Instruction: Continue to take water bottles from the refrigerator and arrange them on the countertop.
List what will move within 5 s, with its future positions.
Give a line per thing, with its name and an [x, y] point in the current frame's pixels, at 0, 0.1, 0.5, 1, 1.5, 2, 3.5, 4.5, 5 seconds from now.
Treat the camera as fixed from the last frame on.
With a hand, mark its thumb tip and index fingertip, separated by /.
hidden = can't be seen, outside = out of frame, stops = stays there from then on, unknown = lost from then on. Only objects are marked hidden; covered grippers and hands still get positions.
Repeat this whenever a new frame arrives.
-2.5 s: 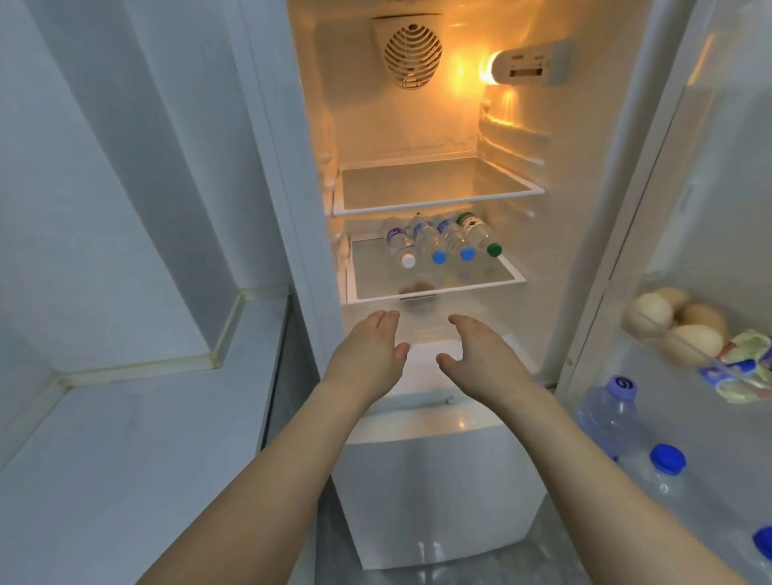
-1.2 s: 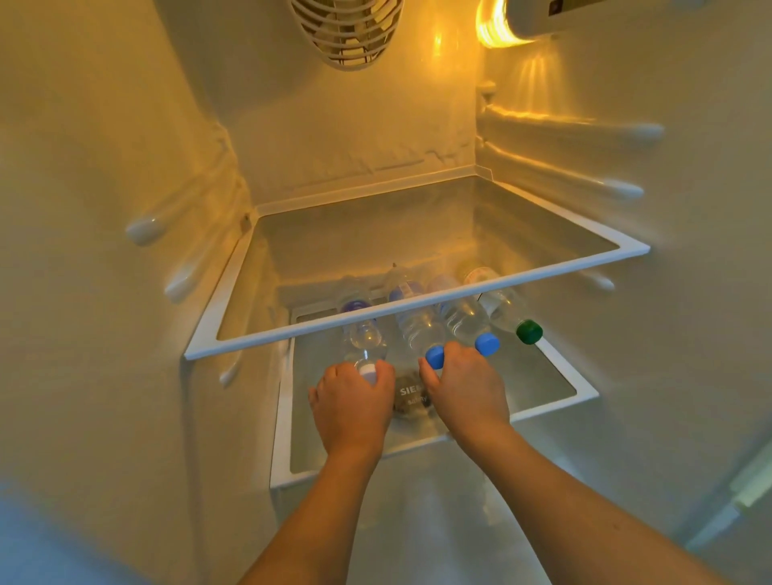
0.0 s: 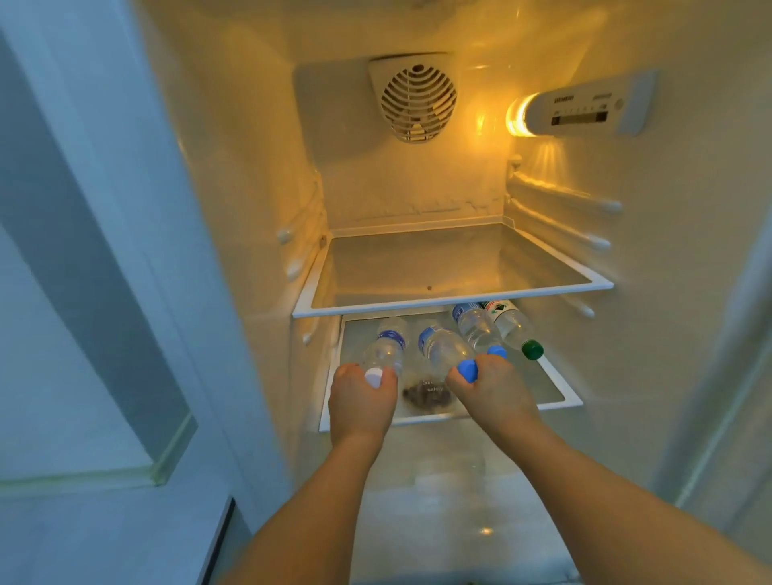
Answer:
white-capped Aquafina water bottle: [386, 349] [382, 350] [377, 375] [375, 422] outside outside hidden hidden hidden
blue-capped water bottle with blue label: [444, 349] [443, 351] [450, 379] [468, 457] outside outside hidden hidden hidden
left hand: [386, 363]/[372, 382] [371, 355]/[366, 380] [349, 337]/[339, 348] [352, 338]/[332, 355] outside outside unknown
right hand: [459, 368]/[476, 386] [456, 357]/[476, 377] [464, 341]/[487, 361] [446, 365]/[488, 377] outside outside unknown

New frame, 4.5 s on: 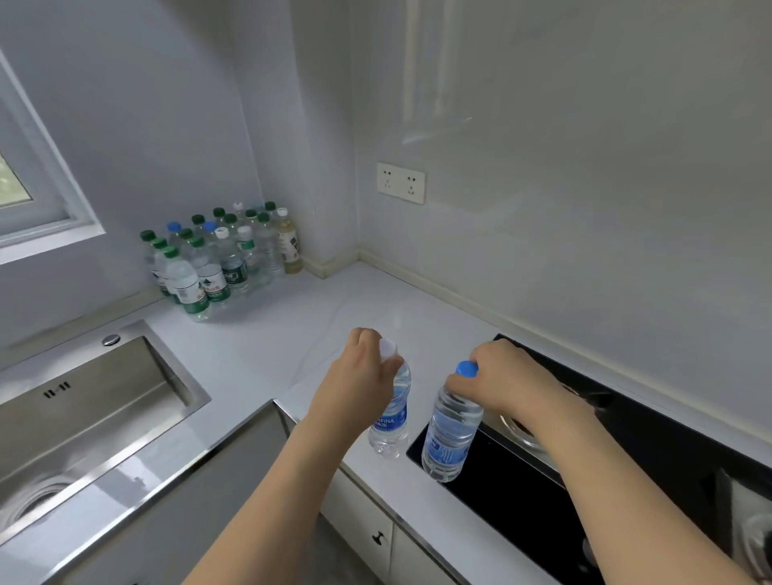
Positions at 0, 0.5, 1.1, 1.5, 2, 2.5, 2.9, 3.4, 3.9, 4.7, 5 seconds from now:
white-capped Aquafina water bottle: [390, 405] [352, 309] [317, 269] [283, 256] [269, 251] [278, 233] [279, 235] [277, 238] [277, 238] hidden hidden
blue-capped water bottle with blue label: [452, 427] [402, 342] [367, 317] [328, 296] [308, 272] [308, 263] [310, 267] [307, 263] [307, 263] [307, 263] hidden
left hand: [393, 350]/[377, 347] [352, 271]/[340, 274] [318, 239]/[307, 242] [282, 234]/[275, 236] [267, 235]/[262, 236] [275, 225]/[273, 224] [277, 228]/[273, 226] [277, 223]/[271, 215] [327, 228]/[330, 214] [493, 281]/[512, 262] [623, 369]/[653, 343]
right hand: [451, 377]/[486, 378] [398, 294]/[421, 289] [351, 262]/[368, 257] [312, 242]/[325, 238] [289, 228]/[299, 224] [290, 220]/[297, 217] [291, 222]/[299, 222] [293, 224]/[306, 208] [344, 227]/[360, 207] [530, 326]/[571, 300] [696, 463]/outside

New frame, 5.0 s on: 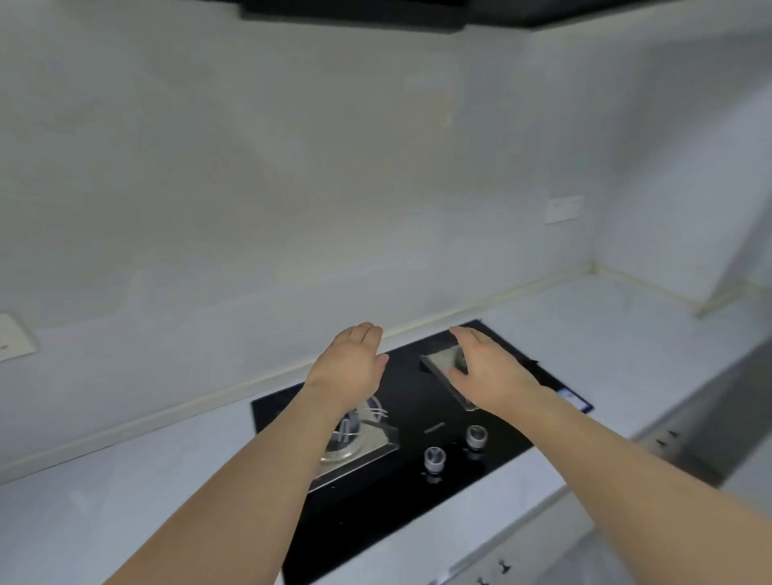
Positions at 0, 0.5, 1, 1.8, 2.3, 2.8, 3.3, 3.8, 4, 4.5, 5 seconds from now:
left hand: [383, 348]/[378, 320] [639, 331]/[632, 301] outside outside outside outside outside outside outside outside outside
right hand: [449, 364]/[452, 322] [716, 371]/[728, 328] outside outside outside outside outside outside outside outside outside

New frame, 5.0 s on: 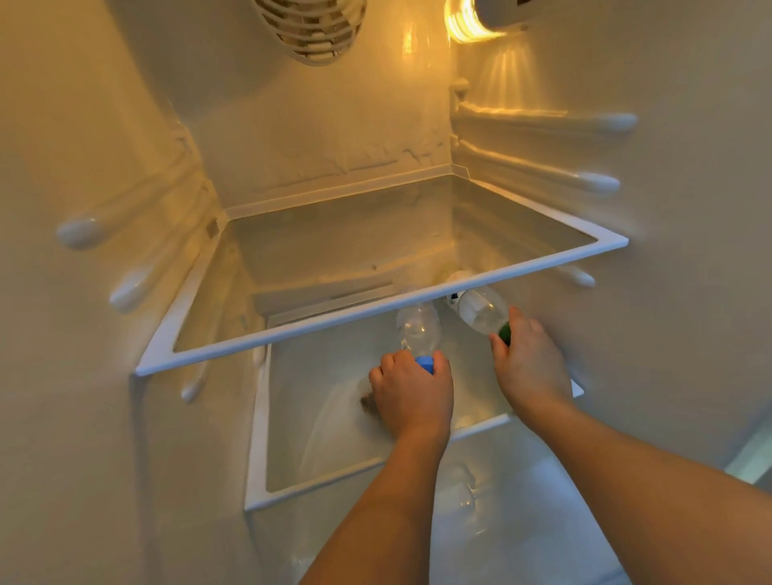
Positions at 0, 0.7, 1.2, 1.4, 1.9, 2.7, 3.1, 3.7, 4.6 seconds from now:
blue-capped water bottle with blue and white label: [417, 328] [380, 393] [340, 534] outside hidden hidden hidden hidden hidden
green-capped water bottle with green and white label: [479, 308] [493, 372] [445, 512] outside hidden hidden hidden hidden hidden
left hand: [433, 348]/[417, 363] [336, 370]/[321, 382] [300, 422]/[260, 398] [182, 579]/[145, 573] unknown
right hand: [493, 332]/[506, 312] [516, 337]/[529, 334] [426, 377]/[470, 407] [359, 499]/[402, 509] unknown

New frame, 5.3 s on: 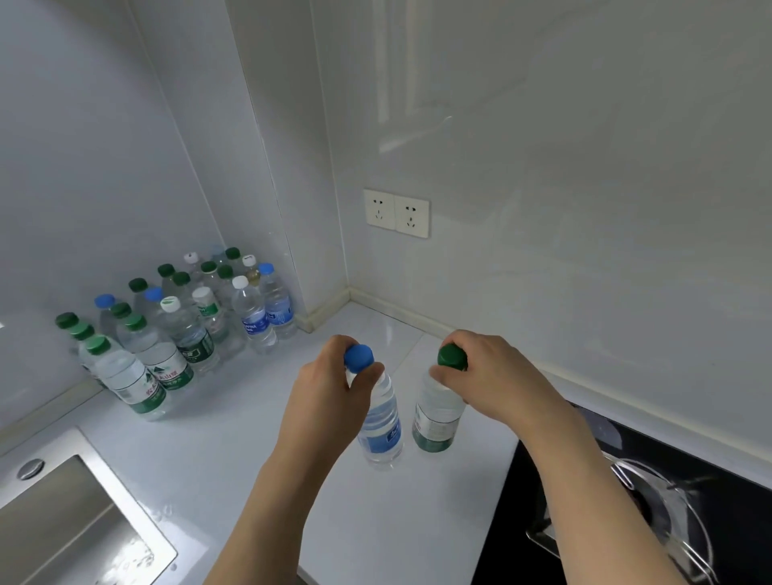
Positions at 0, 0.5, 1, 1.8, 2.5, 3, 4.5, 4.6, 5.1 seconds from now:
blue-capped water bottle with blue and white label: [378, 413] [259, 352] [183, 339] [184, 337] [186, 331] [176, 334] hidden hidden hidden
green-capped water bottle with green and white label: [440, 403] [312, 340] [224, 323] [209, 322] [203, 316] [197, 298] hidden hidden hidden
left hand: [376, 358]/[358, 348] [273, 314]/[259, 311] [197, 316]/[186, 311] [191, 329]/[185, 321] [191, 323]/[187, 311] [233, 318]/[229, 294] outside unknown
right hand: [432, 364]/[443, 358] [316, 317]/[326, 312] [230, 308]/[239, 303] [209, 313]/[213, 304] [207, 307]/[206, 290] [264, 308]/[277, 278] unknown

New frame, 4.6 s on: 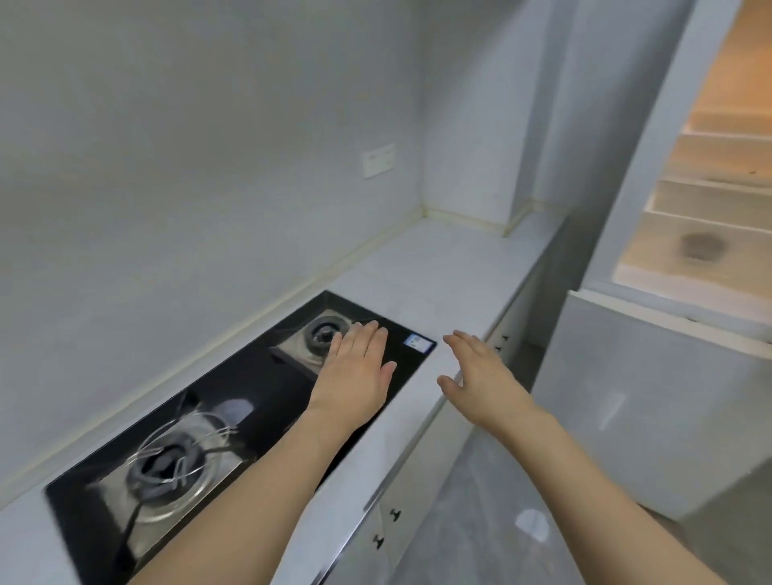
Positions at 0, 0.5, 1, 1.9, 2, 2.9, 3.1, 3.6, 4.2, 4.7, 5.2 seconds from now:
purple-capped Ganten water bottle: hidden outside outside outside outside outside outside [685, 251] [522, 277] [427, 322] [287, 444]
water bottle with dark blue cap: hidden outside outside outside outside outside outside [747, 262] [563, 273] [453, 308] [323, 401]
left hand: [392, 361]/[380, 326] [506, 316]/[501, 290] [570, 265]/[567, 247] outside outside outside outside [690, 227]/[687, 217] [527, 255]/[520, 250] [429, 296]/[414, 289] [274, 418]/[248, 411]
right hand: [442, 370]/[445, 329] [553, 333]/[564, 302] [625, 283]/[640, 262] outside outside outside outside [752, 255]/[767, 256] [569, 256]/[575, 256] [458, 287]/[464, 285] [316, 379]/[323, 368]

